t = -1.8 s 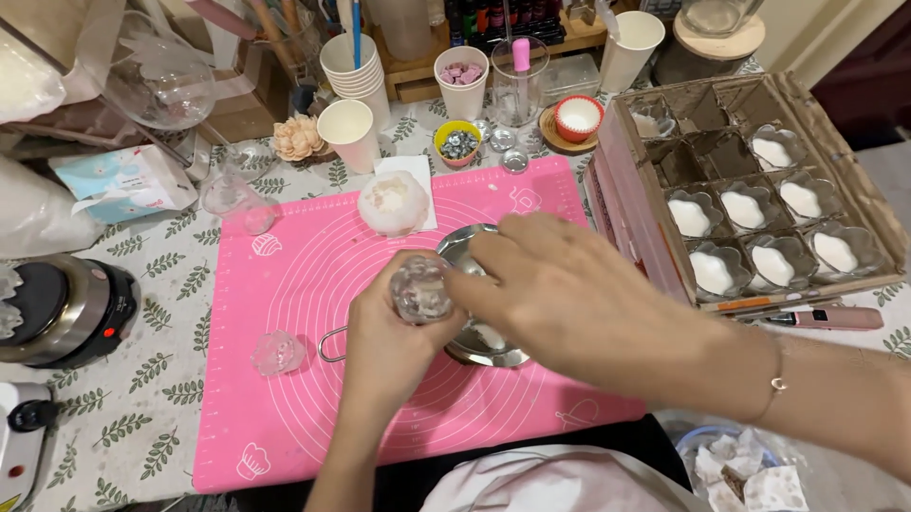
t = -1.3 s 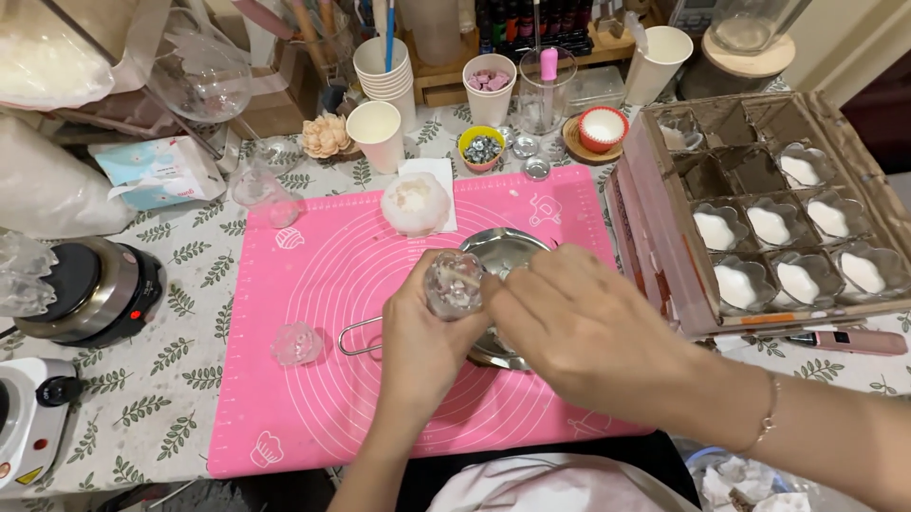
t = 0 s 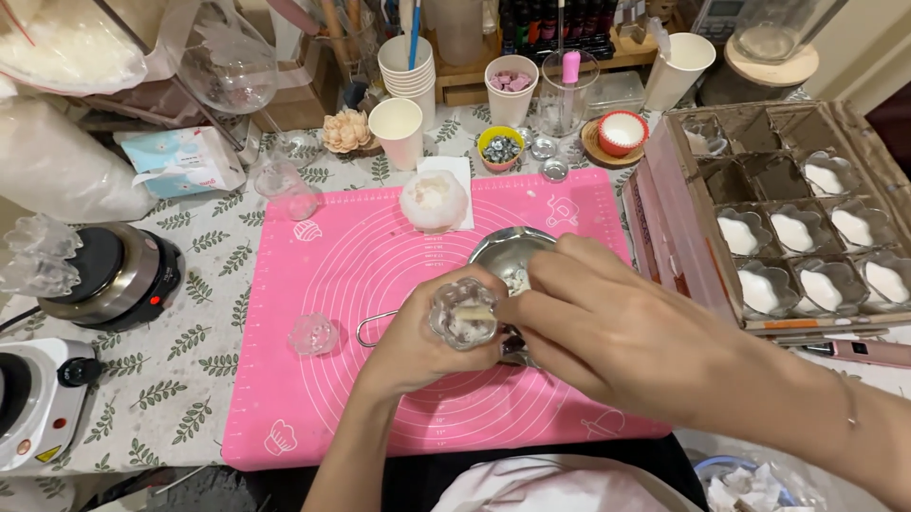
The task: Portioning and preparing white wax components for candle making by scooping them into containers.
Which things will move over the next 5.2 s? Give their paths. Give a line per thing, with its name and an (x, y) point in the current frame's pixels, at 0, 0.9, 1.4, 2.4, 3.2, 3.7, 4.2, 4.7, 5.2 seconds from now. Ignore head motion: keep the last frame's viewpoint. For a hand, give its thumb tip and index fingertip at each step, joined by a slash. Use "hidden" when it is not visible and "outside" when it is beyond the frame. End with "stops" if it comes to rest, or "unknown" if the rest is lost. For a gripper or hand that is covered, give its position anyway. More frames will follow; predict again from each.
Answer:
clear flower-shaped glass cup with wax residue: (464, 314) (464, 327) (460, 321) (462, 295) (458, 274) (450, 281) (444, 277) (243, 330) (216, 382)
wooden craft stick: (477, 313) (469, 317) (471, 318) (488, 294) (534, 302) (565, 347) (586, 361) (598, 299) (569, 312)
left hand: (499, 351)/(501, 305) (493, 377)/(504, 327) (489, 369)/(494, 326) (485, 303)/(477, 262) (469, 274)/(449, 241) (462, 290)/(439, 257) (460, 286)/(432, 255) (273, 327)/(257, 301) (259, 388)/(203, 361)
right hand: (525, 347)/(504, 309) (521, 347)/(512, 323) (518, 341)/(511, 314) (526, 312)/(518, 292) (567, 326)/(553, 321) (597, 402)/(593, 374) (625, 409)/(616, 376) (650, 323)/(630, 321) (617, 331)/(596, 328)

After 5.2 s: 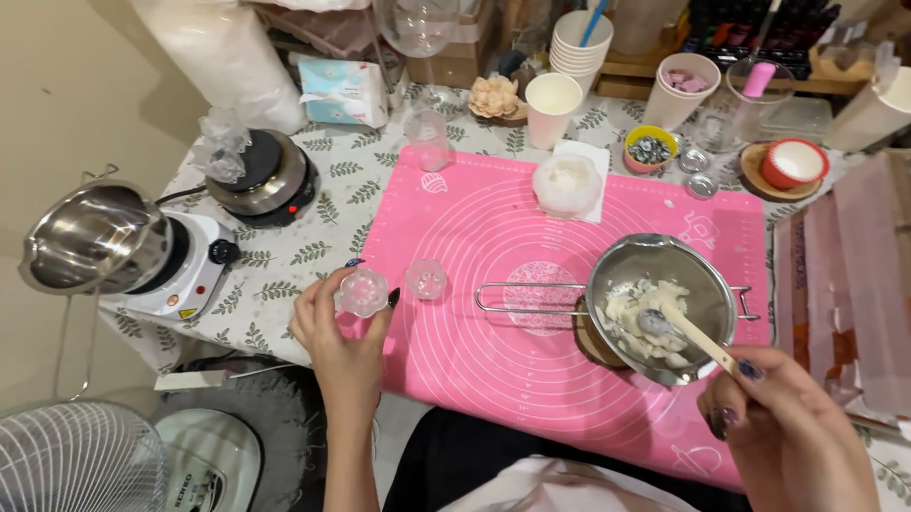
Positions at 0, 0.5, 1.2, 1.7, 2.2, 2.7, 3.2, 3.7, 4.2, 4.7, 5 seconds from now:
clear flower-shaped glass cup with wax residue: (362, 293) (304, 233) (247, 136) (246, 133) (259, 132) hidden hidden hidden hidden hidden hidden
wooden craft stick: (700, 338) (714, 327) (683, 350) (693, 357) (718, 341) outside outside outside outside outside outside
left hand: (386, 312)/(352, 273) (333, 251)/(290, 206) (270, 156)/(230, 122) (278, 161)/(231, 103) (405, 243)/(408, 218) (803, 337)/(798, 321) outside outside outside (904, 327)/outside outside
right hand: (757, 375)/(728, 365) (764, 371)/(745, 361) (731, 392)/(715, 367) (741, 399)/(725, 372) (763, 385)/(745, 365) outside outside outside outside outside outside

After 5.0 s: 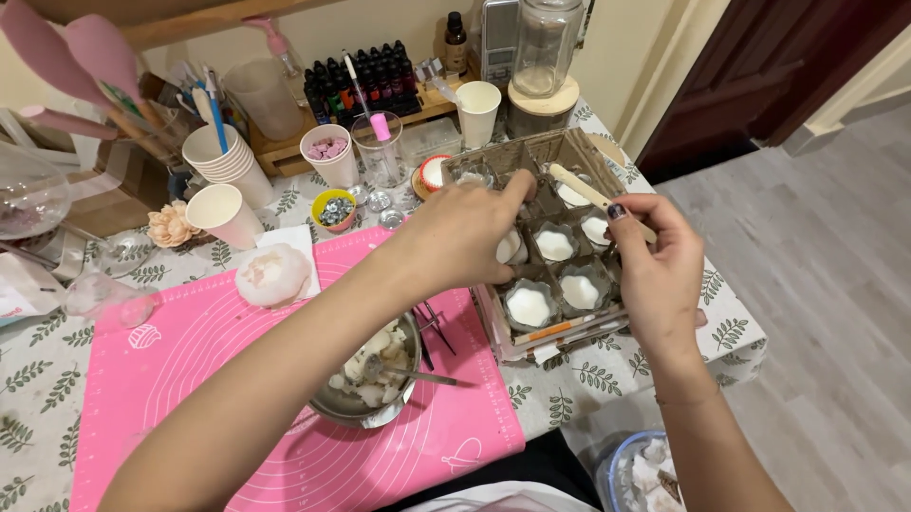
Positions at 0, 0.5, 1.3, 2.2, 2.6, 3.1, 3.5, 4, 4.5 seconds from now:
wooden craft stick: (588, 192) (583, 196) (582, 195) (440, 322) (403, 333) (380, 358) (389, 366) (432, 335) (425, 332)
flower-shaped glass cup with white wax: (508, 247) (508, 255) hidden (165, 358) (121, 434) (178, 390) (186, 389) stops
empty clear flower-shaped glass cup: (135, 470) (135, 470) (135, 470) (135, 470) (135, 470) (145, 489) (154, 504) (78, 406) (94, 391)
left hand: (500, 272)/(514, 193) (508, 261)/(516, 206) (526, 267)/(505, 188) (199, 356)/(135, 315) (139, 434)/(48, 392) (189, 405)/(142, 340) (184, 488)/(66, 492) (101, 401)/(2, 381) (253, 396)/(221, 362)
right hand: (616, 213)/(611, 208) (610, 216)/(605, 210) (610, 214)/(606, 209) (479, 347)/(477, 327) (446, 357)/(439, 331) (419, 375)/(414, 351) (433, 385)/(423, 361) (471, 360)/(467, 339) (450, 342)/(452, 326)

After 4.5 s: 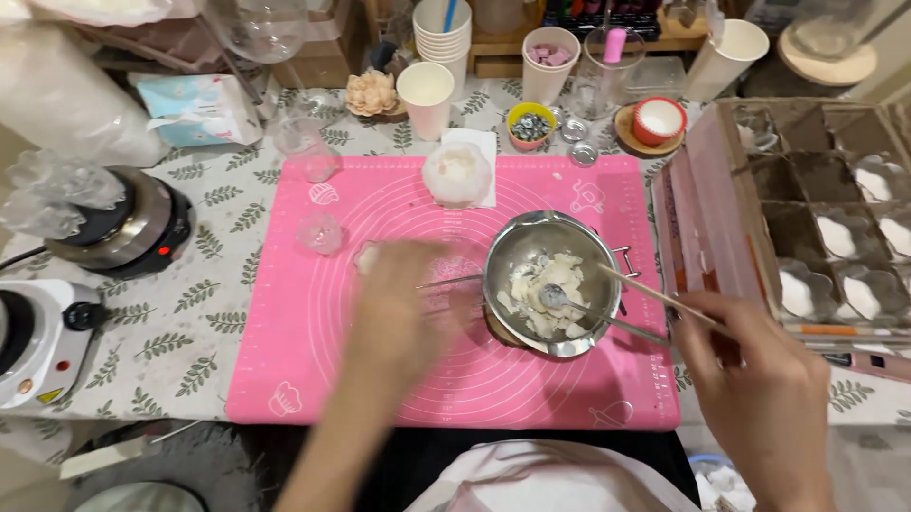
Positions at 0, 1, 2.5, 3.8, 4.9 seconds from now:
wooden craft stick: (658, 294) (594, 278) (607, 263) stops
flower-shaped glass cup with white wax: (370, 259) (370, 268) (509, 283) (510, 264) (524, 240)
metal spoon: (605, 317) (605, 317) (587, 283) (548, 283) (541, 269)
left hand: (468, 294)/(453, 251) (388, 307)/(343, 270) (527, 306)/(509, 248) (539, 289)/(525, 251) (500, 204)/(517, 216)
right hand: (691, 315)/(698, 300) (619, 269)/(611, 255) (651, 323)/(636, 287) (589, 295)/(555, 306) (571, 288)/(542, 295)

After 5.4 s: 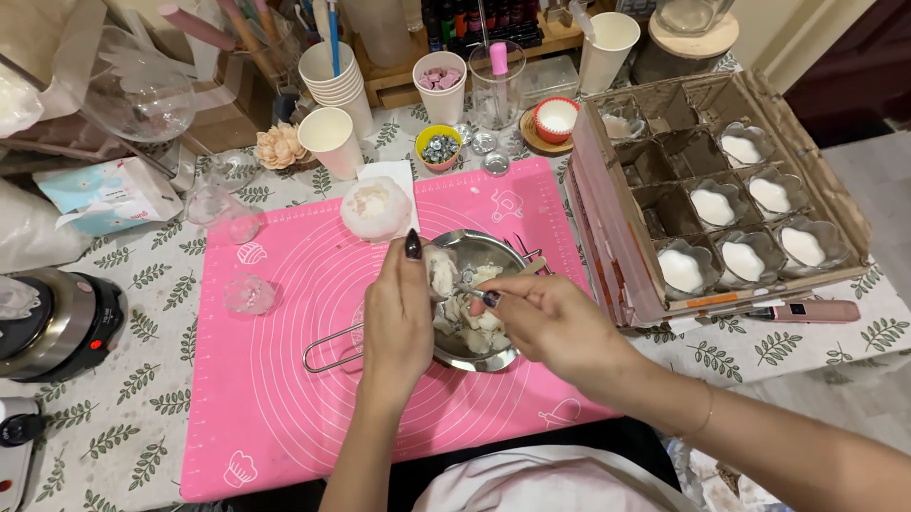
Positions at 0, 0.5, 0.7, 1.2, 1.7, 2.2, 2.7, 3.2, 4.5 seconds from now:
flower-shaped glass cup with white wax: (440, 272) (447, 278) (437, 275) (425, 295) (436, 295) (443, 291) (444, 288) (438, 304) (418, 265)
metal spoon: (473, 292) (479, 295) (480, 287) (464, 294) (467, 280) (465, 277) hidden hidden (444, 238)
left hand: (408, 256)/(419, 239) (420, 253)/(433, 259) (425, 310)/(431, 244) (455, 308)/(426, 270) (448, 322)/(444, 273) (444, 323)/(458, 268) (456, 328)/(454, 280) (451, 331)/(459, 264) (445, 298)/(425, 248)
right hand: (500, 309)/(474, 313) (505, 311)/(482, 303) (504, 299)/(483, 307) (486, 302)/(476, 311) (499, 280)/(481, 274) (528, 291)/(499, 268) (523, 292)/(506, 271) (489, 298)/(473, 275) (475, 242)/(468, 235)

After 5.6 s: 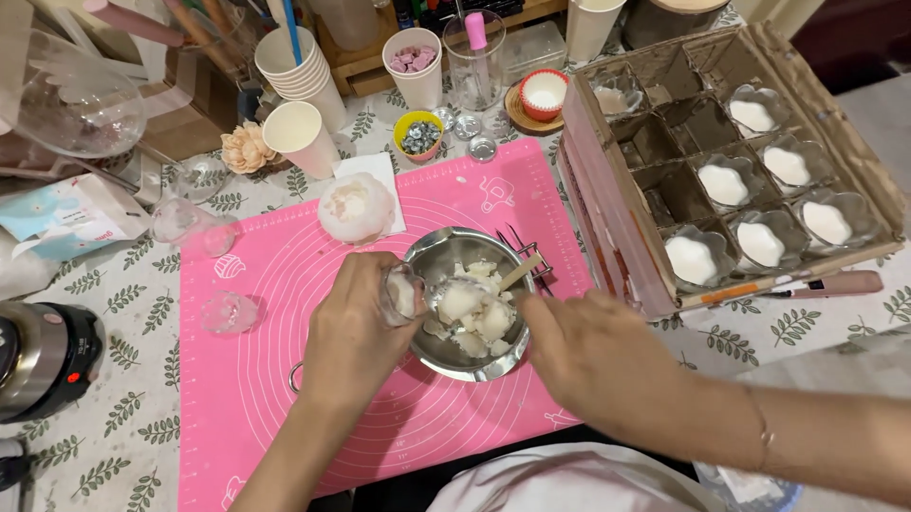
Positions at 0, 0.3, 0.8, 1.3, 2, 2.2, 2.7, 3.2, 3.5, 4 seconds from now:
flower-shaped glass cup with white wax: (401, 294) (404, 303) (408, 319) (431, 309) (422, 311) (418, 309) (419, 297) (413, 286) (409, 283) (400, 281)
metal spoon: (491, 297) (521, 316) (518, 303) (460, 330) (448, 313) (446, 316) (436, 301) (438, 293) (438, 292) (436, 305)
left hand: (426, 307)/(391, 262) (425, 310)/(395, 273) (435, 326)/(401, 293) (444, 316)/(413, 284) (442, 316)/(407, 278) (450, 319)/(412, 275) (440, 312)/(416, 267) (431, 301)/(408, 254) (419, 292)/(399, 252) (398, 274)/(379, 251)
right hand: (546, 346)/(535, 318) (573, 374)/(553, 326) (563, 341)/(552, 314) (503, 381)/(498, 375) (483, 338)/(476, 325) (479, 337)/(464, 322) (505, 330)/(499, 313) (475, 306)/(460, 299) (460, 294)/(444, 301) (468, 317)/(452, 338)

